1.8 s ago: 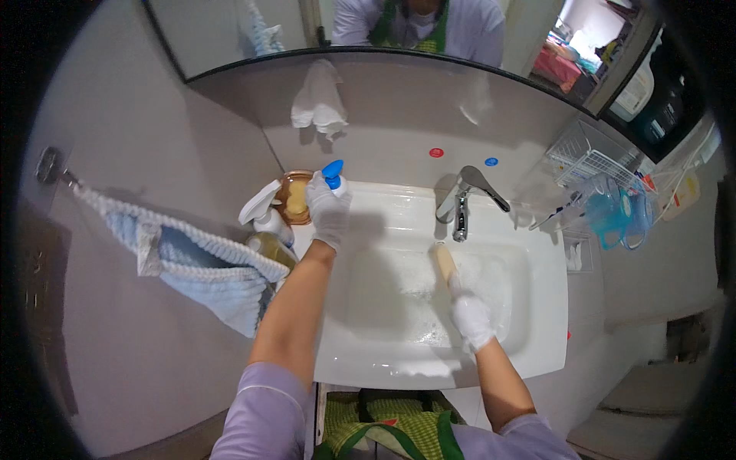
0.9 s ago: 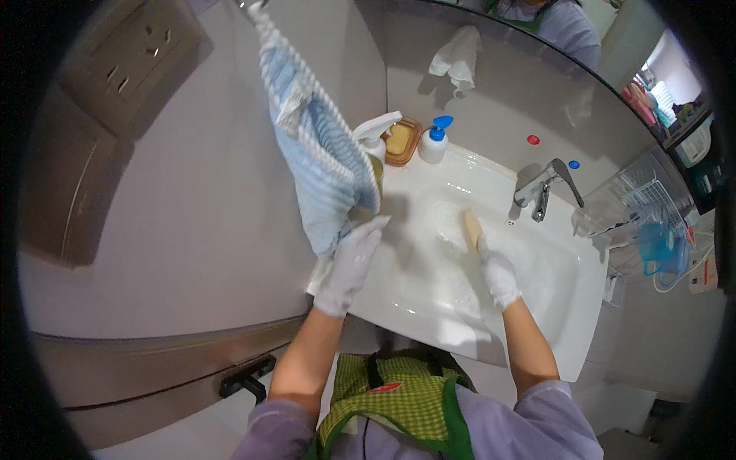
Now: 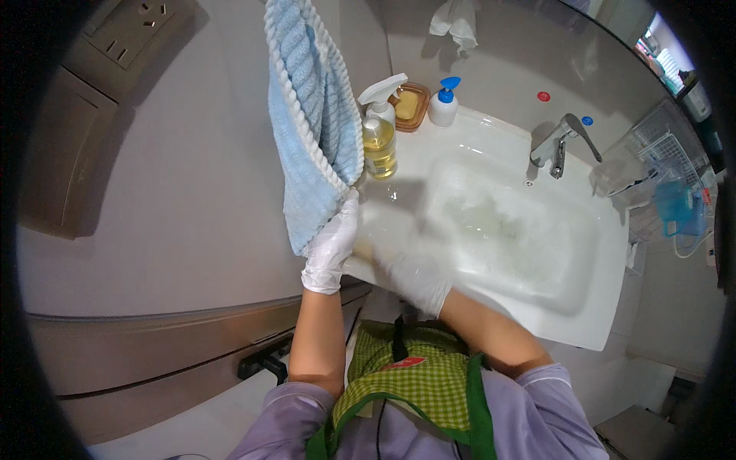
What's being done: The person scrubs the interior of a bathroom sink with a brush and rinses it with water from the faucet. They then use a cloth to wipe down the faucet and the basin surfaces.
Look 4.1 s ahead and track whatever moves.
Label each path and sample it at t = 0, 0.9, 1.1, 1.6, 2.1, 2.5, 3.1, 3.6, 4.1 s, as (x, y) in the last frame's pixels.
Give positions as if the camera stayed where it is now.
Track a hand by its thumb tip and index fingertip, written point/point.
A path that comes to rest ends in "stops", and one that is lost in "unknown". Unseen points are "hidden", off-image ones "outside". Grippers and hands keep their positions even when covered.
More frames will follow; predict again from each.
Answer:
wooden scrub brush: (370, 254) (432, 272) (560, 307) (560, 297) (458, 254) (511, 229) (562, 284) (559, 296) (550, 294)
light blue striped towel: (315, 132) (338, 134) (329, 139) stops
left hand: (353, 192)/(344, 192) (414, 194)/(421, 196) (442, 219)/(445, 219) (459, 238)/(459, 236) (396, 257)/(402, 252) (467, 251)/(467, 242) (495, 234)/(494, 229) (497, 236)/(494, 226) (493, 240)/(492, 232)
right hand: (392, 264)/(383, 247) (446, 309)/(443, 296) (542, 327)/(545, 320) (558, 304)/(558, 295) (470, 267)/(463, 261) (516, 237)/(516, 238) (567, 300)/(567, 287) (562, 316)/(565, 302) (555, 318)/(559, 306)

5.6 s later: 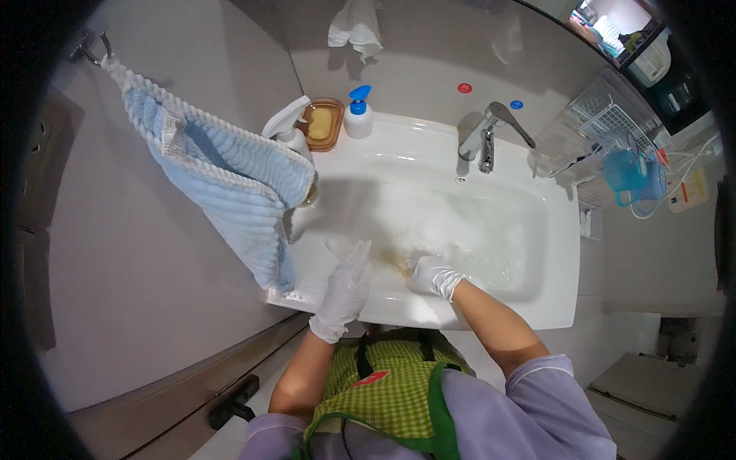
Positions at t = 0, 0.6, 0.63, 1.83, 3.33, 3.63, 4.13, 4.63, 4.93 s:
wooden scrub brush: (398, 263) (446, 190) (450, 190) (479, 226) (487, 209) (491, 216) (490, 220) (490, 225) (445, 246)
left hand: (366, 271)/(367, 244) (387, 243)/(383, 211) (391, 240)/(387, 208) (507, 132)/(512, 125) (476, 160)/(457, 155) (463, 167)/(441, 150) (471, 175)/(463, 160) (477, 171)/(462, 171) (483, 177)/(472, 171)
right hand: (414, 273)/(410, 264) (461, 230)/(454, 213) (461, 233)/(455, 213) (484, 252)/(475, 242) (495, 237)/(488, 222) (497, 243)/(491, 232) (496, 247)/(491, 236) (497, 250)/(493, 240) (475, 273)/(473, 255)

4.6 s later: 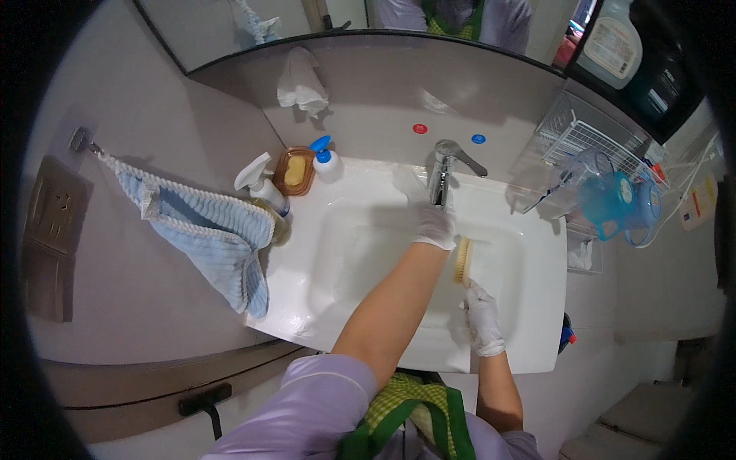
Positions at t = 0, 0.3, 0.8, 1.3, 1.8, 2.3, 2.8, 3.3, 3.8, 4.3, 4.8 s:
wooden scrub brush: (463, 264) (409, 287) (299, 324) (294, 327) (286, 324) (262, 307) (308, 275) (330, 279) (307, 234) (291, 258) (278, 285)
left hand: (449, 210)/(436, 211) (456, 217)/(447, 211) (465, 224)/(457, 211) (464, 226)/(458, 213) (470, 224)/(458, 212) (469, 232)/(459, 215) (464, 226)/(458, 214) (467, 228)/(453, 211) (459, 232)/(452, 220) stops
right hand: (468, 291)/(467, 280) (438, 314)/(437, 296) (348, 349)/(336, 332) (320, 305)/(313, 286) (313, 312)/(304, 291) (290, 316)/(278, 294) (333, 306)/(323, 283) (352, 309)/(348, 289) (325, 265)/(329, 262) (316, 284)/(310, 268) (306, 291)/(309, 281)

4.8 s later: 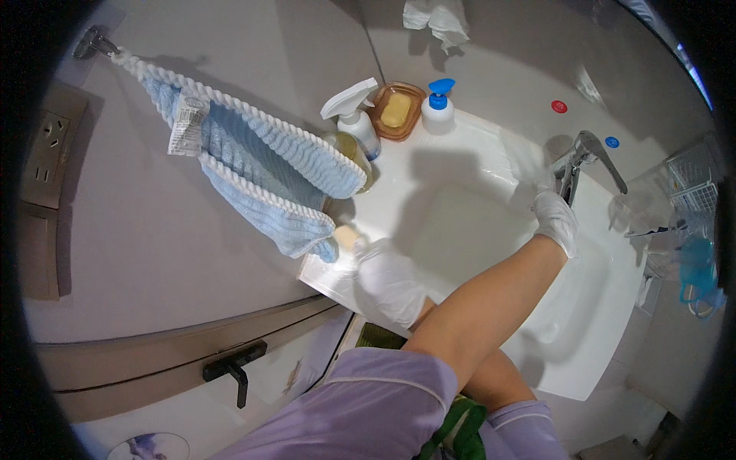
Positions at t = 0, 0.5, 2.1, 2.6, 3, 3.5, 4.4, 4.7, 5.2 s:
wooden scrub brush: (350, 240) (360, 244) (388, 233) (449, 171) (468, 162) (480, 160) (480, 162) (513, 187) (446, 179)
white bottle with blue pump: (437, 112) (437, 112) (437, 112) (437, 112) (437, 112) (432, 135) (444, 112) (455, 113) (459, 116)
left hand: (561, 226)/(555, 209) (560, 225)/(554, 208) (538, 170)/(556, 168) (470, 145)/(479, 137) (391, 143)/(395, 141) (450, 137)/(446, 124) (463, 115)/(449, 96) (477, 121)/(456, 96) (396, 131)/(405, 134)
right hand: (383, 255)/(387, 243) (388, 249)/(393, 241) (398, 243)/(401, 231) (455, 223)/(459, 210) (471, 204)/(474, 190) (488, 200)/(489, 187) (484, 186)/(496, 171) (491, 231)/(498, 216) (453, 217)/(451, 199)

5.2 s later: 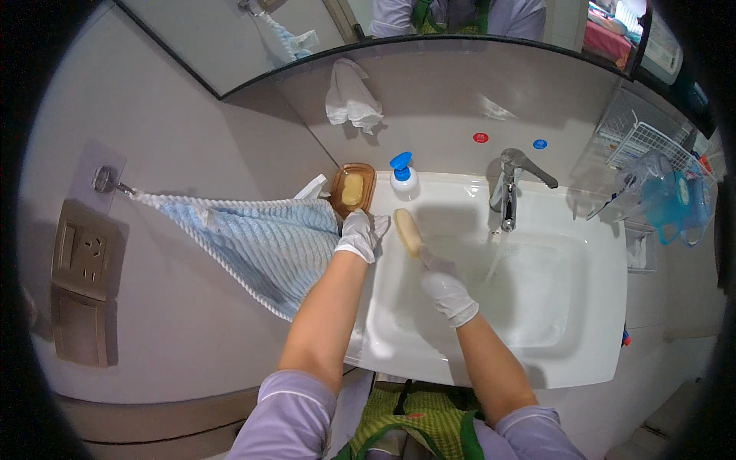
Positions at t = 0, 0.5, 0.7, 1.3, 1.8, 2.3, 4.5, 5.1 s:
wooden scrub brush: (409, 235) (382, 197) (362, 204) (432, 233) (404, 270) (388, 279) (491, 259) (540, 292)
white spray bottle: (313, 189) (313, 189) (313, 189) (313, 189) (313, 189) (314, 206) (338, 197) (456, 248)
left hand: (360, 205)/(369, 205) (342, 200)/(349, 198) (341, 199)/(346, 196) (357, 205)/(365, 207) (356, 263)/(348, 238) (330, 248)/(338, 225) (495, 218)/(506, 181) (461, 256)/(461, 243)
right hand: (424, 265)/(419, 250) (391, 223)/(393, 227) (369, 210)/(368, 211) (457, 256)/(454, 256) (427, 294)/(424, 292) (411, 301)/(408, 297) (499, 274)/(491, 272) (531, 332)/(527, 327)

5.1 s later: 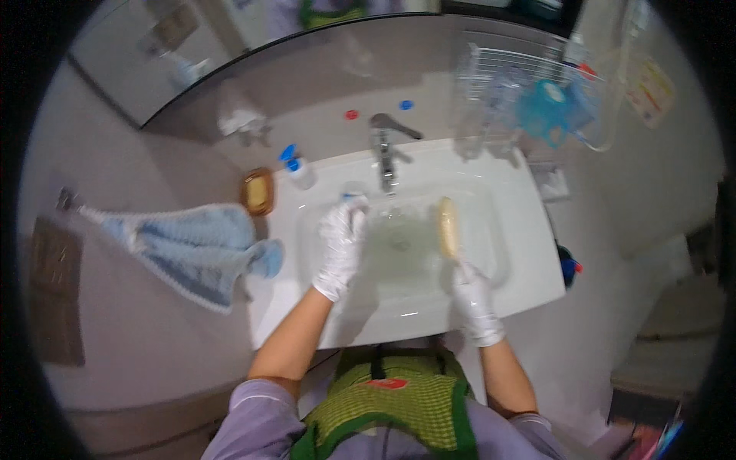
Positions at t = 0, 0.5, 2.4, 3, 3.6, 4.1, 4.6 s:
wooden scrub brush: (450, 231) (483, 243) (465, 252) (463, 247) (476, 256) (481, 261) (481, 260)
white spray bottle: (348, 208) (385, 227) (242, 221) (272, 199) (291, 180) (297, 157) (303, 160)
left hand: (354, 213)/(352, 202) (397, 224)/(391, 212) (265, 266)/(265, 264) (295, 214)/(289, 201) (307, 177)/(282, 169) (312, 160)/(289, 148) (321, 167)/(300, 162)
right hand: (454, 270)/(451, 268) (494, 284)/(494, 260) (476, 291)/(473, 267) (480, 286)/(476, 264) (489, 292)/(486, 273) (492, 303)/(492, 282) (492, 294)/(493, 276)

